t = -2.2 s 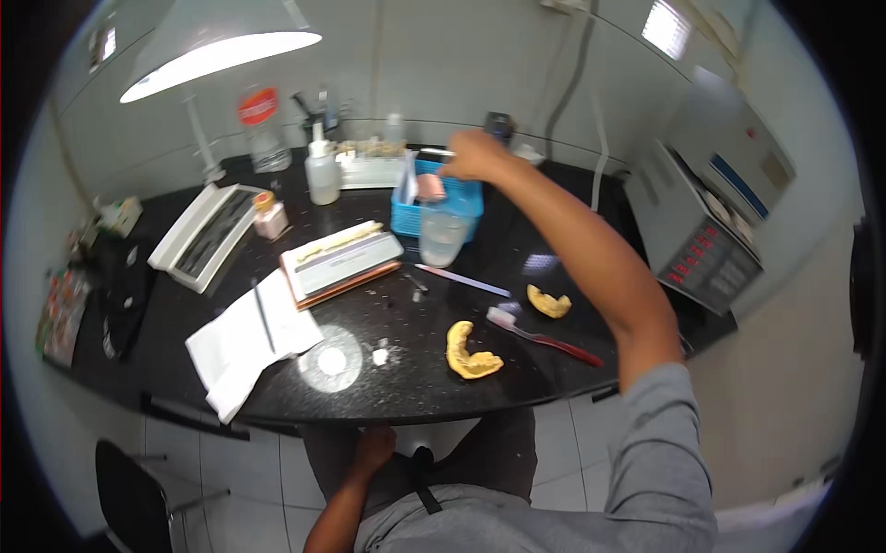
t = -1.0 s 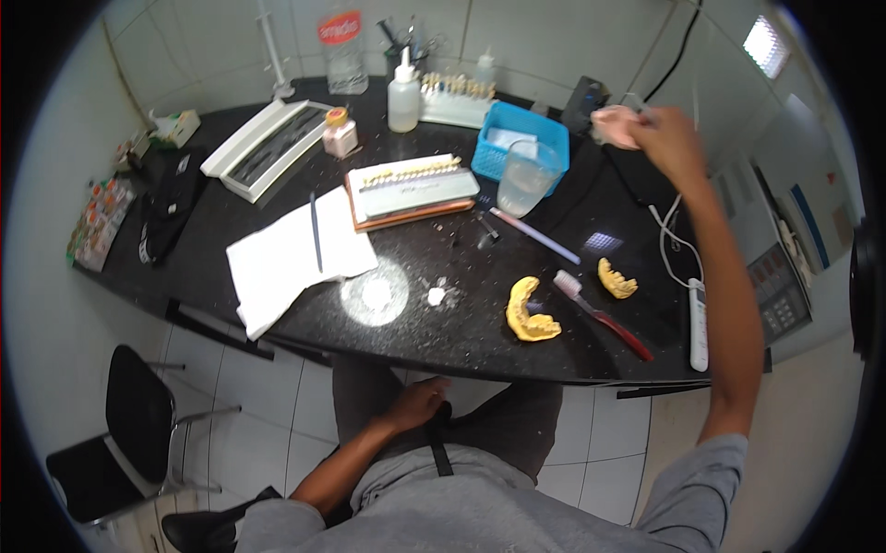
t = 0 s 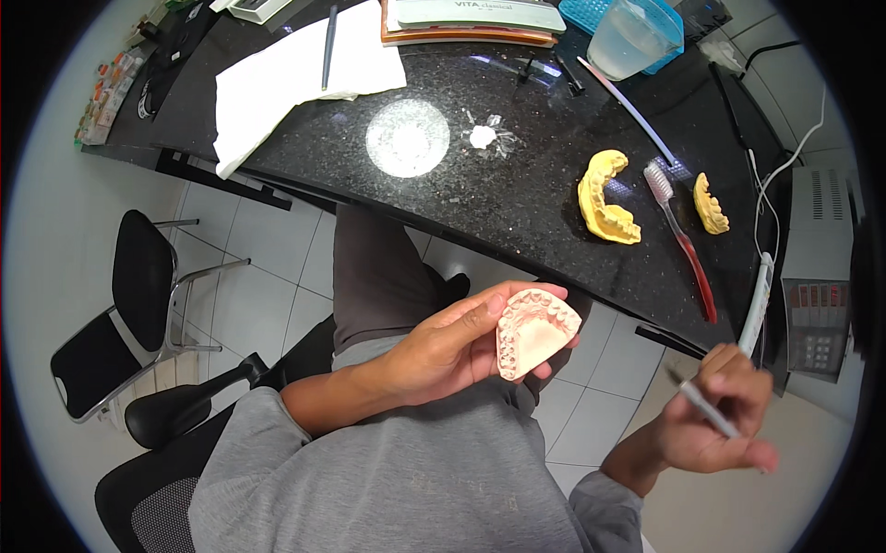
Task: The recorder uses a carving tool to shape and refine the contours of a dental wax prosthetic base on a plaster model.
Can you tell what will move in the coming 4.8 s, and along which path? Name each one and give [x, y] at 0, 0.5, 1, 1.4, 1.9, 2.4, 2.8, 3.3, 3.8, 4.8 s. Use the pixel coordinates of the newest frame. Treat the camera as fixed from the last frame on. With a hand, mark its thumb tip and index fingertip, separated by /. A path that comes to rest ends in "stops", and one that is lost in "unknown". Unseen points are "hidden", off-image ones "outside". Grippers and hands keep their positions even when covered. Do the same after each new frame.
pink plaster dental model: [534, 332] [540, 336] [474, 336] [455, 345] [457, 343] [450, 335] [449, 333] [453, 336] [457, 339] [448, 336]
metal carving knife: [703, 405] [628, 398] [546, 405] [519, 400] [519, 399] [508, 389] [509, 386] [511, 389] [522, 396] [518, 398]
left hand: [503, 291]/[562, 292] [510, 290]/[560, 293] [484, 337]/[499, 304] [470, 339]/[481, 313] [471, 338]/[479, 312] [467, 327]/[470, 308] [468, 324]/[469, 307] unknown
right hand: [763, 480]/[717, 381] [586, 368]/[616, 352] [511, 373]/[540, 372] [479, 364]/[504, 364] [479, 363]/[503, 358] [471, 351]/[491, 351] [469, 350]/[489, 351] [473, 351]/[491, 353] [482, 359]/[503, 360] [477, 357]/[497, 361]

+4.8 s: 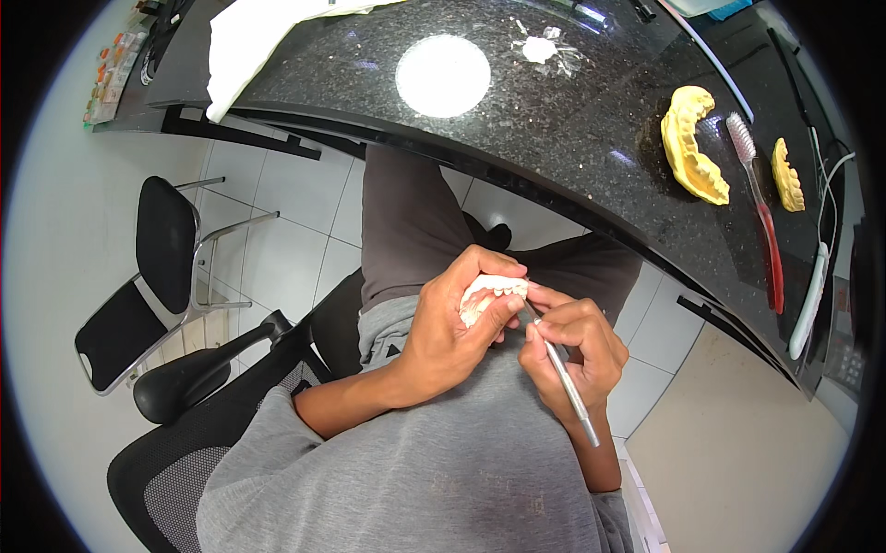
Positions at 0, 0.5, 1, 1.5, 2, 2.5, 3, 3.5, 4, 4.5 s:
pink plaster dental model: [490, 297] [494, 301] [494, 303] [496, 302] [521, 274] [586, 299] [609, 356] [604, 454] [600, 533] [593, 521]
metal carving knife: [565, 377] [568, 377] [558, 381] [542, 384] [559, 380] [599, 352] [638, 378] [632, 413] [625, 424] [604, 424]
left hand: [519, 296]/[518, 274] [522, 300]/[523, 275] [522, 302]/[523, 278] [527, 300]/[528, 281] [546, 263]/[543, 259] [607, 291]/[605, 292] [626, 357]/[626, 350] [619, 456]/[618, 448] [610, 535]/[615, 529] [604, 525]/[611, 516]
right hand: [522, 324]/[546, 333] [527, 326]/[553, 331] [522, 325]/[548, 337] [522, 326]/[539, 339] [556, 329]/[581, 322] [604, 342]/[621, 339] [645, 375]/[650, 375] [631, 416]/[638, 411] [627, 424]/[636, 424] [607, 423]/[618, 420]

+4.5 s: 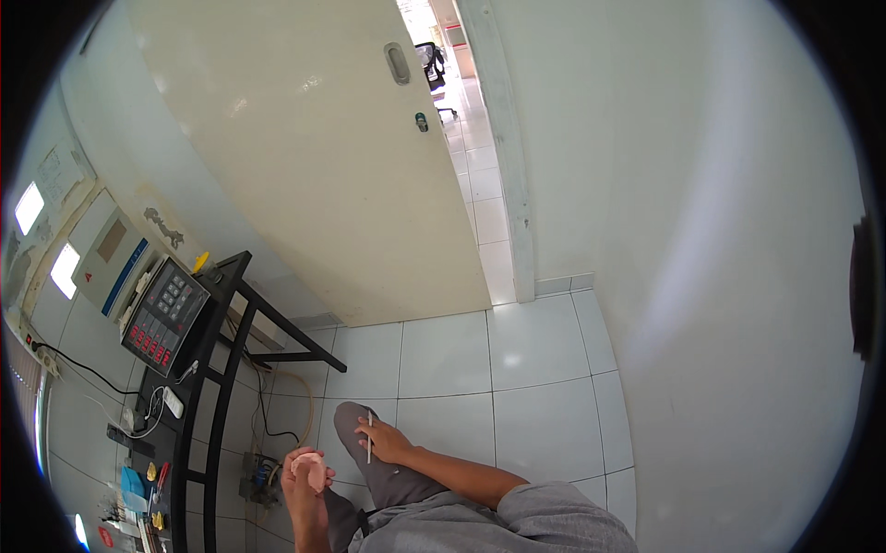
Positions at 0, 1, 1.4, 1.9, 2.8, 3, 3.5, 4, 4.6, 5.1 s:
pink plaster dental model: [309, 471] [264, 471] [262, 475] [257, 478] [253, 479] [249, 481] [251, 480] [254, 482] [257, 484] [263, 483]
metal carving knife: [370, 438] [385, 417] [306, 456] [277, 471] [261, 456] [261, 457] [256, 462] [259, 466] [266, 472] [271, 473]
left hand: [304, 459]/[308, 450] [243, 479]/[253, 446] [248, 485]/[255, 456] [237, 484]/[254, 458] [239, 482]/[260, 460] [232, 485]/[256, 463] [234, 483]/[259, 463] [238, 482]/[260, 467] [248, 486]/[259, 471] [256, 486]/[261, 470]
right hand: [360, 442]/[358, 430] [359, 408]/[356, 411] [292, 452]/[290, 442] [270, 472]/[270, 460] [260, 462]/[256, 447] [260, 463]/[256, 451] [258, 471]/[254, 456] [261, 473]/[256, 461] [268, 481]/[262, 471] [273, 482]/[266, 473]

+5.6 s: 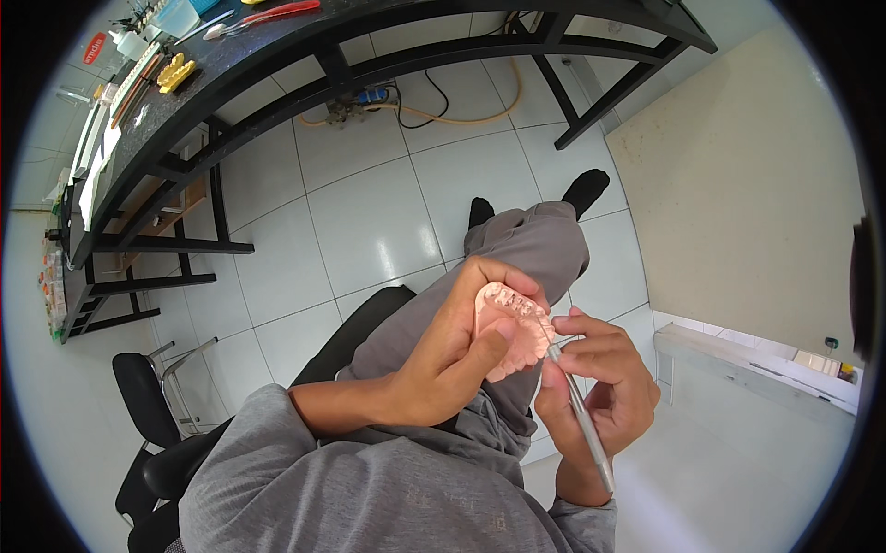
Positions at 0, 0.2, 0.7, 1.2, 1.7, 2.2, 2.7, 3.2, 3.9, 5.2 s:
metal carving knife: [579, 406] [579, 412] [566, 405] [578, 412] [580, 410] [580, 394] [559, 392] [586, 400] [587, 391] [588, 402]
left hand: [508, 320]/[527, 285] [518, 328]/[528, 291] [523, 332]/[524, 292] [513, 320]/[527, 296] [513, 332]/[526, 301] [514, 324]/[525, 302] [511, 309]/[520, 298] [516, 330]/[526, 309] [490, 326]/[518, 305] [504, 336]/[528, 317]
right hand: [540, 362]/[566, 358] [539, 368]/[563, 363] [540, 362]/[555, 363] [534, 366]/[557, 359] [536, 372]/[558, 366] [539, 358]/[554, 357] [526, 350]/[542, 349] [543, 364]/[560, 362] [538, 361]/[557, 359] [545, 372]/[566, 367]

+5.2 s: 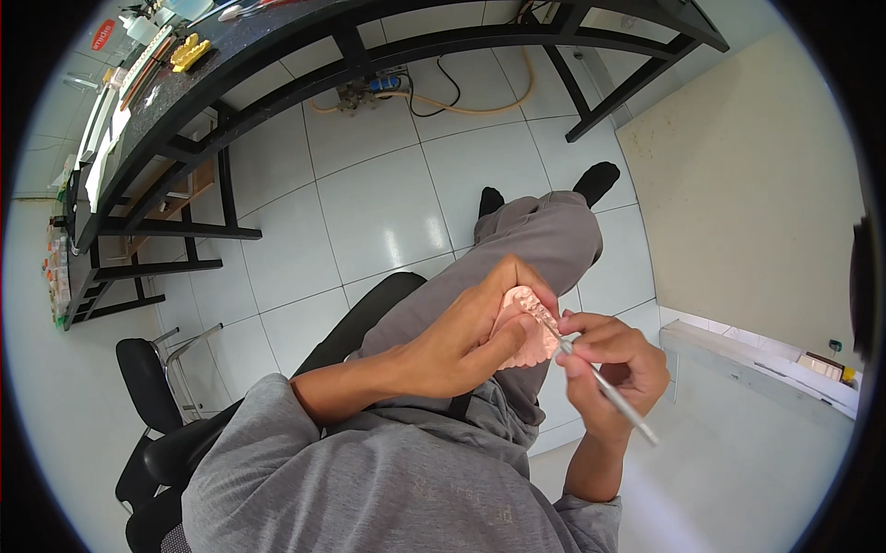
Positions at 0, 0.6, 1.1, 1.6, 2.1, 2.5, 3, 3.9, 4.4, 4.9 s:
pink plaster dental model: [525, 326] [525, 330] [525, 328] [518, 317] [521, 319] [524, 316] [525, 313] [524, 313] [522, 310] [511, 304]
metal carving knife: [604, 386] [599, 391] [582, 397] [569, 381] [577, 378] [603, 396] [605, 390] [600, 385] [594, 386] [567, 384]
left hand: [521, 317]/[545, 299] [521, 314]/[545, 298] [531, 317]/[545, 298] [525, 304]/[538, 291] [520, 302]/[531, 288] [524, 310]/[534, 277] [534, 323]/[536, 274] [530, 321]/[536, 273] [521, 324]/[531, 270] [542, 311]/[521, 268]
right hand: [561, 355]/[582, 349] [554, 354]/[579, 348] [540, 357]/[565, 352] [534, 343]/[548, 338] [536, 343]/[556, 337] [572, 353]/[593, 351] [575, 349]/[593, 348] [569, 339]/[589, 340] [559, 343]/[581, 342] [542, 336]/[564, 339]

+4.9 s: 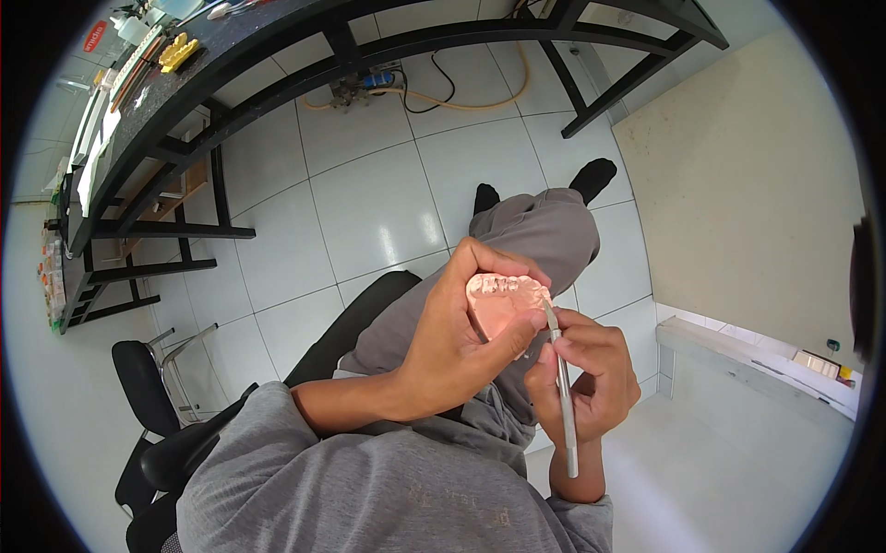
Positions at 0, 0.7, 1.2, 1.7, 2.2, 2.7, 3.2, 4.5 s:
pink plaster dental model: [507, 308] [507, 301] [514, 316] [511, 329] [513, 318] [508, 309] [510, 303] [325, 205]
metal carving knife: [563, 390] [551, 378] [565, 394] [560, 408] [563, 397] [555, 386] [551, 379] [539, 299]
left hand: [539, 316]/[517, 271] [539, 300]/[515, 271] [540, 316]/[524, 281] [541, 334]/[524, 294] [539, 324]/[527, 286] [533, 311]/[521, 277] [532, 302]/[524, 271] [286, 181]/[333, 179]
right hand: [538, 340]/[560, 344] [531, 323]/[547, 329] [550, 343]/[562, 344] [544, 357]/[558, 360] [547, 345]/[559, 350] [538, 331]/[551, 341] [540, 325]/[550, 333] [530, 272]/[515, 267]

